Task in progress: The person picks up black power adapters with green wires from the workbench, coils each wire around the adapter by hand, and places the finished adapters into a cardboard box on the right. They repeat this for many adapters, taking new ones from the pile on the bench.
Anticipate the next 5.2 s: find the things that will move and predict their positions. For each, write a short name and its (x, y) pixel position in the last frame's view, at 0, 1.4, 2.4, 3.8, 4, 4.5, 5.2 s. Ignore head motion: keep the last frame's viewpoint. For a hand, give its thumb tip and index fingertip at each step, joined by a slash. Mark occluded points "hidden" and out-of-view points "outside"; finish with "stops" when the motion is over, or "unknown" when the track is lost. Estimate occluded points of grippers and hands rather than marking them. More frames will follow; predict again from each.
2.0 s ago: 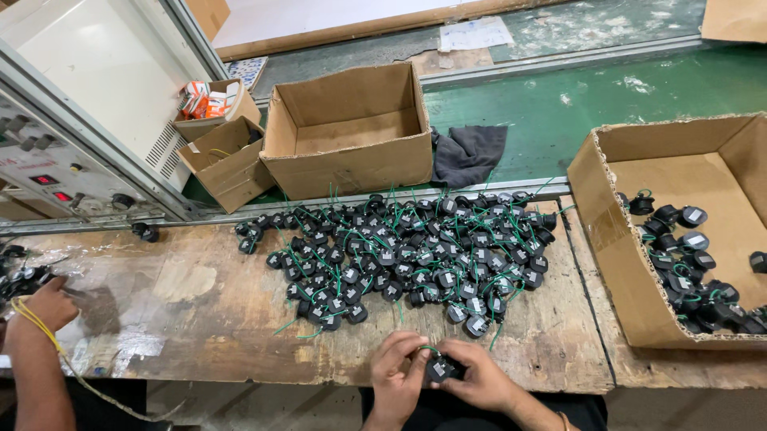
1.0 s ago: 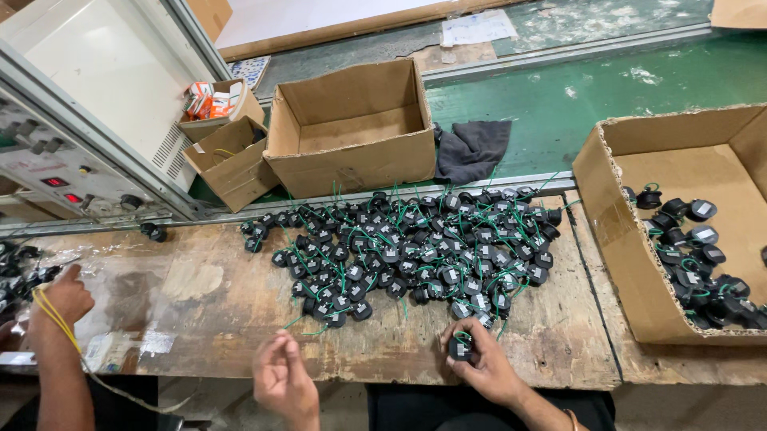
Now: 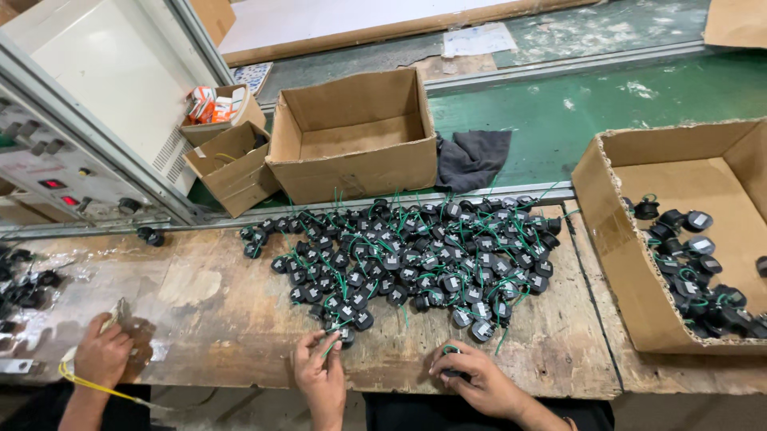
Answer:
black adapter with green wire: (344, 335) (450, 388) (471, 376) (468, 375) (468, 376) (481, 367) (476, 371)
black adapter with green wire: hidden hidden hidden (349, 342) (382, 339) (376, 329) (440, 367)
left hand: (338, 345)/(337, 333) (430, 375)/(421, 369) (314, 338)/(307, 331) (340, 336)/(335, 331) (371, 327)/(367, 323) (375, 325)/(371, 321) (433, 371)/(426, 364)
right hand: (445, 379)/(436, 375) (429, 404)/(426, 377) (438, 391)/(455, 376) (434, 391)/(442, 373) (433, 390)/(441, 373) (440, 379)/(439, 351) (440, 388)/(436, 361)

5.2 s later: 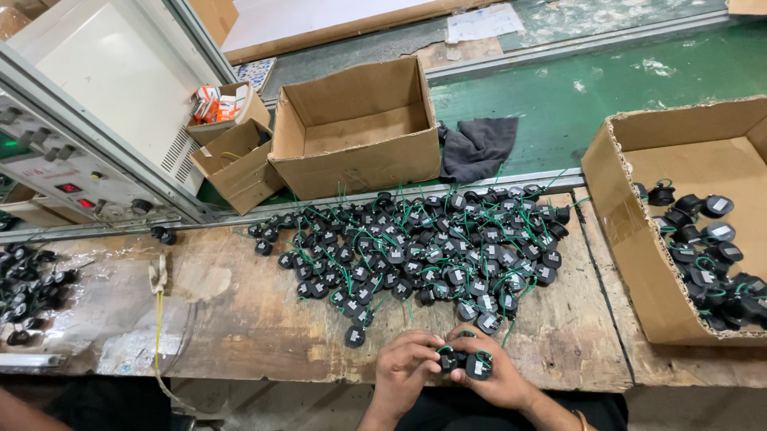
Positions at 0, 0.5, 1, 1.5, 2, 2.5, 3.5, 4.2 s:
black adapter with green wire: (479, 365) (491, 357) (505, 343) (499, 346) (489, 351) (494, 348) (495, 350) (493, 357)
black adapter with green wire: (448, 359) (459, 351) (484, 331) (476, 332) (467, 336) (472, 334) (471, 341) (469, 347)
black adapter with green wire: (355, 336) (357, 344) (360, 350) (444, 378) (450, 359) (450, 355) (454, 359) (453, 364)
left hand: (441, 363)/(434, 357) (383, 338)/(375, 336) (369, 344)/(362, 340) (442, 358)/(442, 348) (438, 361)/(439, 354) (435, 353)/(434, 347) (436, 356)/(439, 346) (443, 353)/(434, 349)
right hand: (449, 380)/(445, 354) (468, 367)/(458, 341) (492, 345)/(472, 320) (482, 355)/(465, 323) (462, 363)/(456, 330) (464, 360)/(461, 329) (472, 361)/(463, 328) (465, 369)/(456, 340)

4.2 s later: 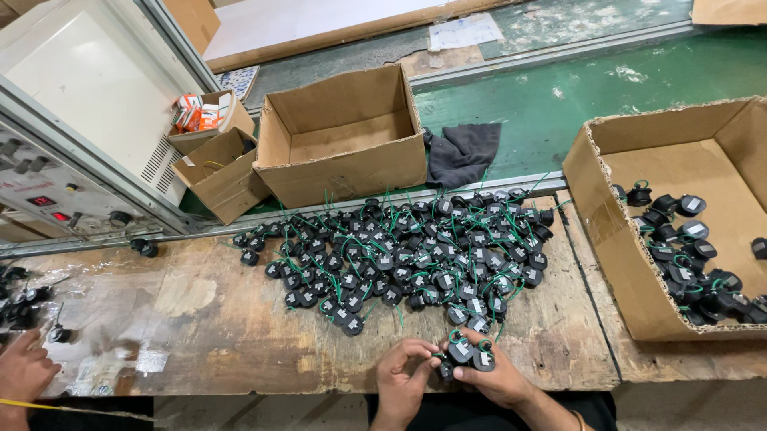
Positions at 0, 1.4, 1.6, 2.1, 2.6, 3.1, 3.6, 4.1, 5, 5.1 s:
black adapter with green wire: (484, 359) (502, 341) (504, 342) (498, 351) (491, 352) (476, 364) (479, 355) (484, 353) (484, 360) (489, 355)
black adapter with green wire: (460, 351) (485, 326) (488, 326) (483, 330) (476, 334) (455, 348) (454, 342) (459, 341) (468, 339) (475, 334)
black adapter with green wire: (445, 369) (467, 342) (467, 333) (458, 332) (451, 337) (434, 359) (434, 351) hidden hidden hidden
black adapter with green wire: hidden (318, 309) (400, 328) (455, 355) (454, 360) (440, 384) (440, 374) hidden hidden hidden
black adapter with green wire: hidden hidden hidden (352, 329) (352, 329) (349, 330) (352, 349) (450, 350) (459, 362) (468, 357)
left hand: (434, 358)/(426, 354) (324, 308)/(317, 300) (383, 327)/(376, 320) (444, 353)/(444, 344) (370, 344)/(366, 346) (354, 337)/(339, 329) (355, 342)/(345, 331) (462, 344)/(459, 331) (440, 357)/(432, 346) (405, 346)/(395, 334)
right hand: (456, 373)/(447, 344) (488, 344)/(470, 319) (489, 348)/(474, 318) (468, 363)/(470, 324) (466, 365)/(462, 329) (455, 380)/(438, 342) (466, 362)/(443, 327) (468, 363)/(454, 323) (461, 381)/(458, 324) (474, 376)/(463, 322)

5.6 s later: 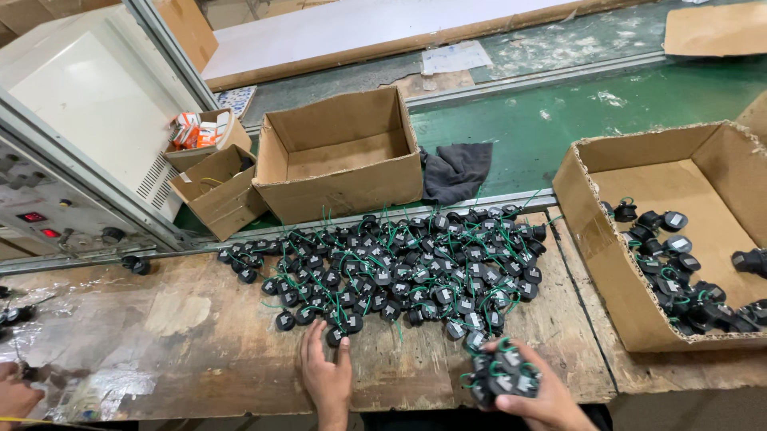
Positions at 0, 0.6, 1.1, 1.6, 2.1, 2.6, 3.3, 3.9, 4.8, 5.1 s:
black adapter with green wire: (334, 338) (330, 355) (451, 385) (440, 383) (450, 382) (452, 372) hidden hidden hidden hidden
black adapter with green wire: hidden (352, 322) (352, 322) (352, 322) (352, 322) (349, 324) (448, 376) (456, 380) hidden hidden
black adapter with green wire: hidden hidden hidden hidden hidden hidden (351, 323) (388, 344) (458, 385) (451, 382)
left hand: (344, 340)/(322, 325) (344, 344)/(333, 334) (435, 365)/(434, 360) (443, 376)/(431, 374) (321, 335)/(302, 328) (336, 338)/(325, 329) (444, 378)/(434, 373) (361, 341)/(359, 321) (444, 378)/(453, 371) (446, 394)/(437, 383)
right hand: (502, 402)/(493, 345) (685, 295)/(707, 276) (453, 402)/(442, 355) (441, 399)/(438, 376) (442, 397)/(434, 370) (446, 385)/(433, 353) (440, 399)/(441, 369) (446, 392)/(438, 367) (444, 402)/(443, 374) (439, 405)/(437, 383)

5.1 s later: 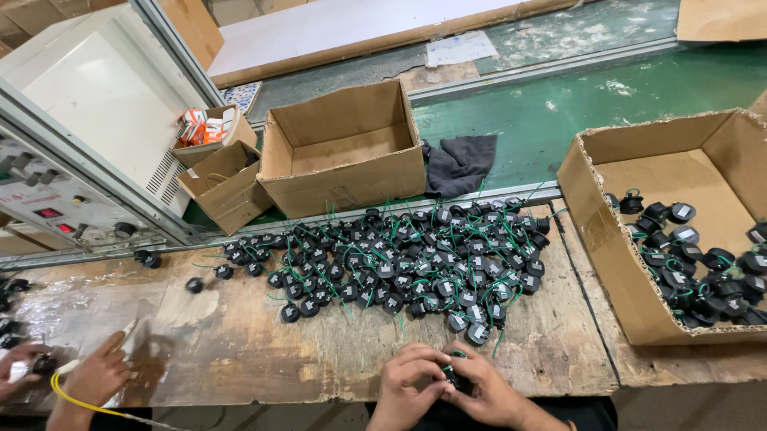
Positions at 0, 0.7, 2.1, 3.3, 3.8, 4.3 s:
black adapter with green wire: (453, 374) (470, 387) (474, 386) (548, 372) hidden hidden
black adapter with green wire: hidden hidden (451, 377) (525, 354) hidden hidden
left hand: (449, 385)/(440, 374) (385, 317)/(357, 293) (450, 361)/(441, 344) (381, 336)/(375, 327) (380, 325)/(353, 305) (363, 320)/(356, 307)
right hand: (442, 397)/(441, 375) (442, 401)/(455, 387) (445, 403)/(444, 359) (517, 378)/(510, 340) (678, 283)/(730, 257) (430, 382)/(424, 360)

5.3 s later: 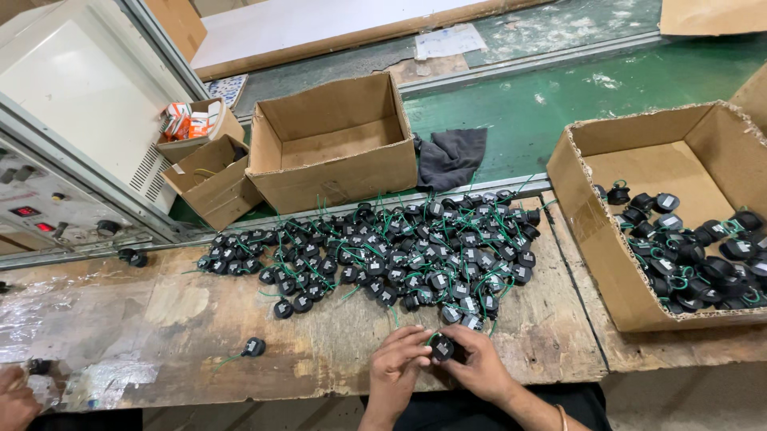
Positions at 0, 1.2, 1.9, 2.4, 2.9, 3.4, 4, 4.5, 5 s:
black adapter with green wire: hidden (406, 345) (436, 364) (445, 365) (445, 356) hidden hidden hidden hidden
black adapter with green wire: hidden hidden (375, 288) (376, 290) (423, 355) (433, 363) (437, 365) (451, 382) (452, 380)
left hand: (430, 357)/(426, 350) (395, 331)/(399, 325) (430, 354)/(416, 350) (394, 314)/(373, 288) (408, 345)/(403, 332) (424, 365)/(418, 358) (438, 354)/(426, 351) (392, 303)/(382, 279) (400, 309)/(388, 285)
right hand: (439, 363)/(437, 337) (433, 368)/(427, 326) (435, 377)/(432, 354) (435, 376)/(420, 357) (432, 376)/(429, 341) (428, 378)/(427, 352) (433, 371)/(429, 349) (426, 391)/(444, 376) (426, 390)/(441, 377)

